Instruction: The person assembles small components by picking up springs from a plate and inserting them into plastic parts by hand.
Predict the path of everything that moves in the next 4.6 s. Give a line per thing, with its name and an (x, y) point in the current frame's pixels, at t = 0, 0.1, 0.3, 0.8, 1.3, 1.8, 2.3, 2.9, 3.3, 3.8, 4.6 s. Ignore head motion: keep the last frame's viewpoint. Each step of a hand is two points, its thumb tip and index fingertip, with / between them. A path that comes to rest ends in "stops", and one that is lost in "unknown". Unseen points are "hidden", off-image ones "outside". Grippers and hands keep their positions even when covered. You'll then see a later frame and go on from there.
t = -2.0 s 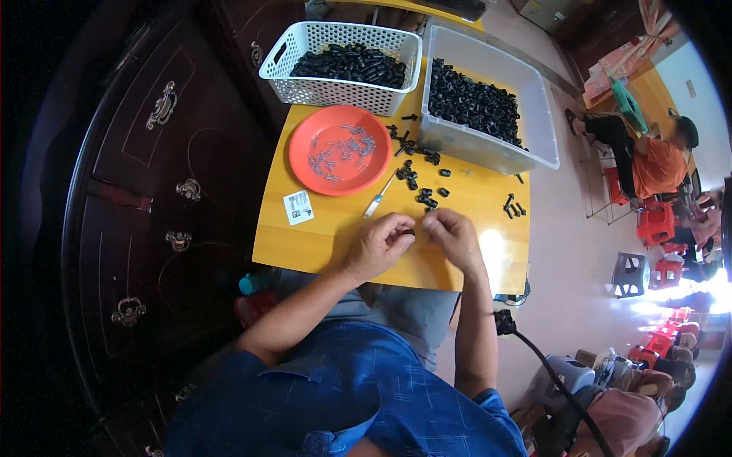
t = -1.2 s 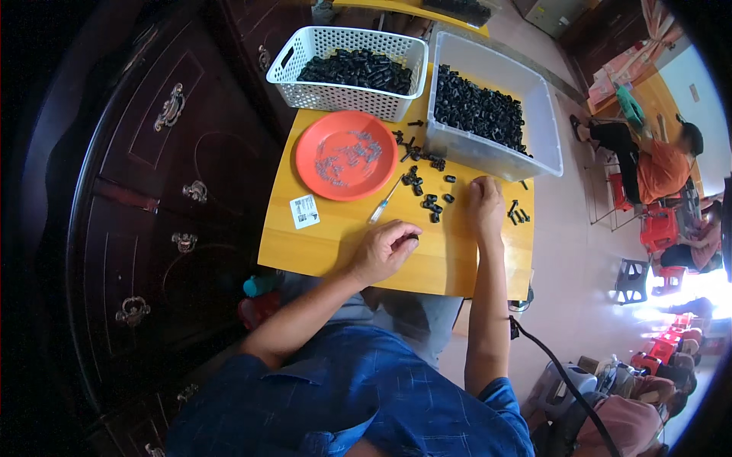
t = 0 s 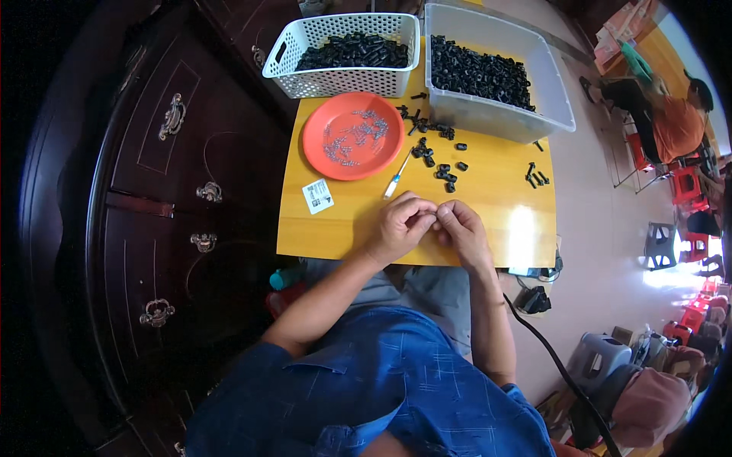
small black plastic part: (417, 216) (416, 216) (414, 218) (416, 214) (412, 215) (414, 202) (417, 200) (421, 206) (425, 207) (430, 210) (433, 218)
left hand: (431, 215)/(436, 209) (431, 217)/(434, 212) (431, 216)/(427, 215) (432, 215)/(429, 216) (430, 214)/(431, 210) (418, 209)/(430, 196) (420, 204)/(427, 186) (423, 210)/(427, 201) (422, 211)/(424, 201) (425, 213)/(428, 204) (426, 222)/(431, 215)
right hand: (441, 208)/(436, 218) (442, 208)/(437, 218) (446, 204)/(444, 206) (478, 183)/(481, 173) (438, 215)/(433, 223) (447, 213)/(443, 216) (444, 214)/(441, 216) (444, 214)/(441, 215) (445, 215)/(443, 215) (442, 217)/(443, 217) (437, 222)/(443, 225)

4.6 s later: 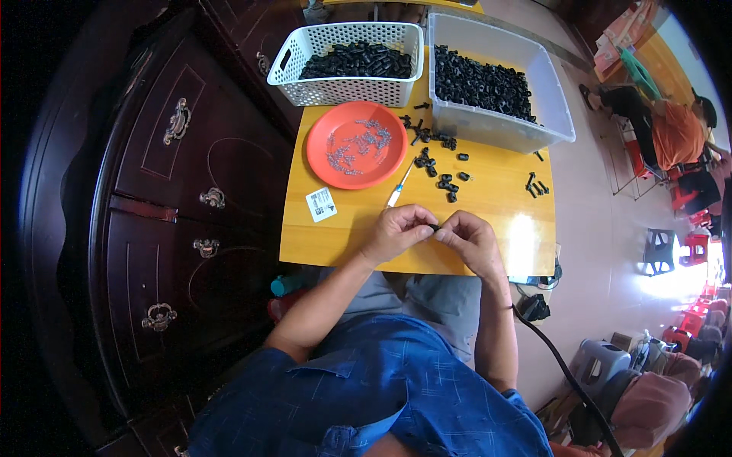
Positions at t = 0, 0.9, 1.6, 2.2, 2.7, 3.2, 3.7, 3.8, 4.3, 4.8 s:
small black plastic part: (435, 227) (434, 220) (433, 220) (432, 221) (432, 218) (430, 211) (431, 208) (428, 207) (425, 207) (424, 211)
left hand: (428, 231)/(433, 224) (433, 225)/(434, 218) (429, 224)/(432, 217) (430, 225)/(432, 219) (429, 222)/(432, 216) (428, 217)/(430, 210) (430, 213)/(431, 209) (428, 212)/(428, 208) (422, 210)/(423, 203) (420, 213)/(421, 206)
right hand: (439, 231)/(444, 234) (505, 450)/outside (470, 157)/(473, 137) (452, 152)/(453, 142) (453, 148)/(453, 141) (463, 188)/(459, 181) (457, 203)/(456, 195) (456, 202)/(455, 194) (454, 199)/(453, 198) (438, 212)/(437, 210)

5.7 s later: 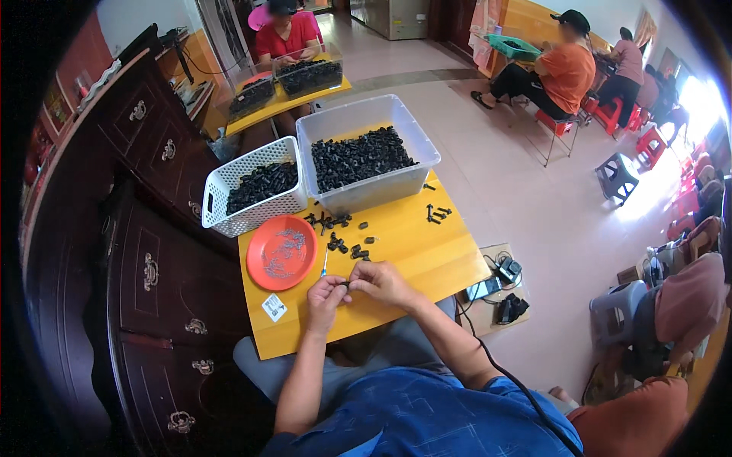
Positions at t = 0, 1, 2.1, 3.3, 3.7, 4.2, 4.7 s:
left hand: (343, 286)/(343, 281) (352, 285)/(353, 282) (357, 286)/(346, 266) (359, 286)/(353, 272) stops
right hand: (353, 284)/(357, 281) (357, 285)/(363, 285) (357, 274)/(356, 283) (362, 276)/(359, 284) (363, 276)/(357, 283) (363, 275)/(360, 282) (371, 267)/(360, 278)

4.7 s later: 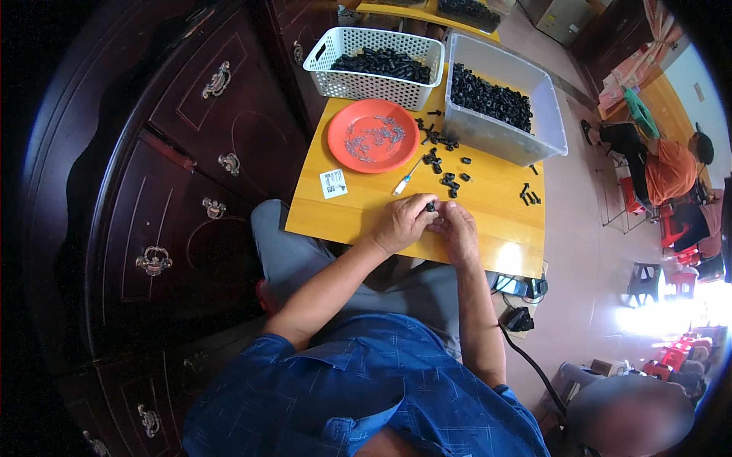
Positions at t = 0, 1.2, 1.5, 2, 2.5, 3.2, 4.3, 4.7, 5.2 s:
small black plastic part: (464, 177) (464, 177) (464, 177) (464, 177) (464, 177) (464, 177) (427, 198) (413, 205) (412, 203)
left hand: (435, 214)/(435, 198) (427, 208)/(431, 194) (425, 210)/(432, 196) (428, 215)/(436, 199) (396, 122)/(396, 105) (410, 208)/(414, 202) (416, 213)/(418, 198) (412, 209)/(412, 199) (410, 209)/(411, 200)
right hand: (452, 202)/(435, 206) (436, 202)/(425, 204) (436, 202)/(425, 206) (433, 209)/(427, 213) (429, 216)/(427, 215) (478, 180)/(478, 172) (422, 203)/(423, 203) (441, 162)/(443, 159) (470, 182)/(474, 179)

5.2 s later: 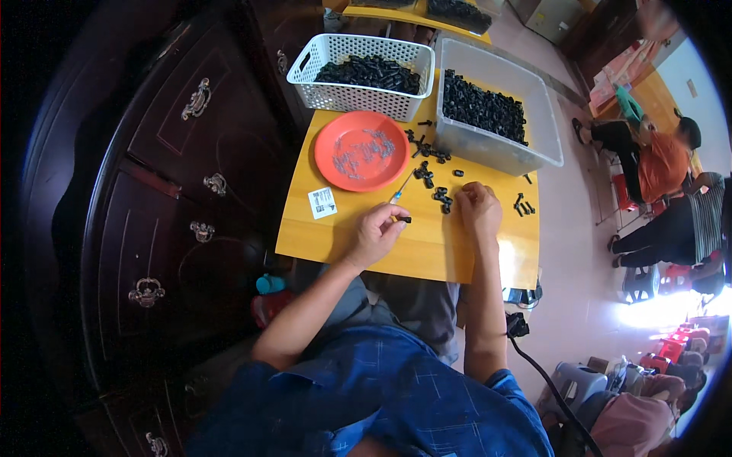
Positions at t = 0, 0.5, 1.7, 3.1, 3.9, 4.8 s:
right hand: (463, 193)/(466, 191) (440, 210)/(441, 209) (432, 173)/(435, 175) (429, 203)/(422, 206) (415, 212)/(413, 214) (406, 215)/(408, 220)

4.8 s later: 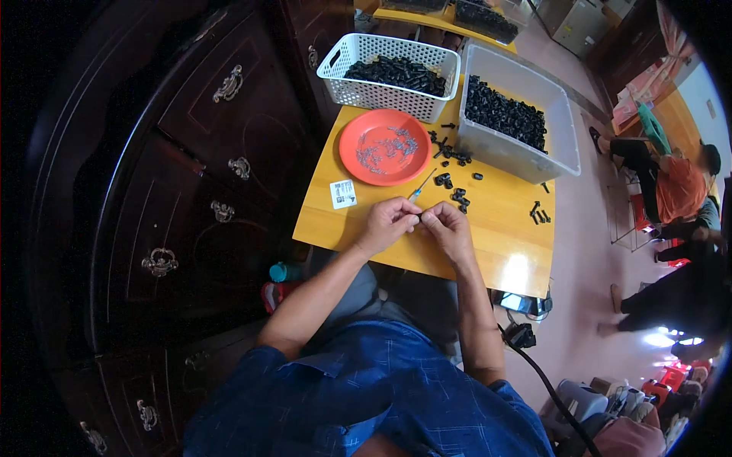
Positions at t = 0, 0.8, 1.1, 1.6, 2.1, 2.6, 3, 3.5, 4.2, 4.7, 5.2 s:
left hand: (416, 218)/(419, 212) (422, 226)/(422, 209) (426, 224)/(422, 209) (424, 220)/(422, 194) (418, 219)/(419, 211) stops
right hand: (424, 213)/(425, 218) (434, 213)/(420, 218) (449, 210)/(428, 215) (422, 209)/(415, 217) (468, 129)/(471, 116) (476, 169)/(478, 158) (472, 173)/(472, 161) (463, 173)/(461, 160) (462, 181)/(456, 165) (454, 170)/(446, 157) (471, 201)/(474, 195)

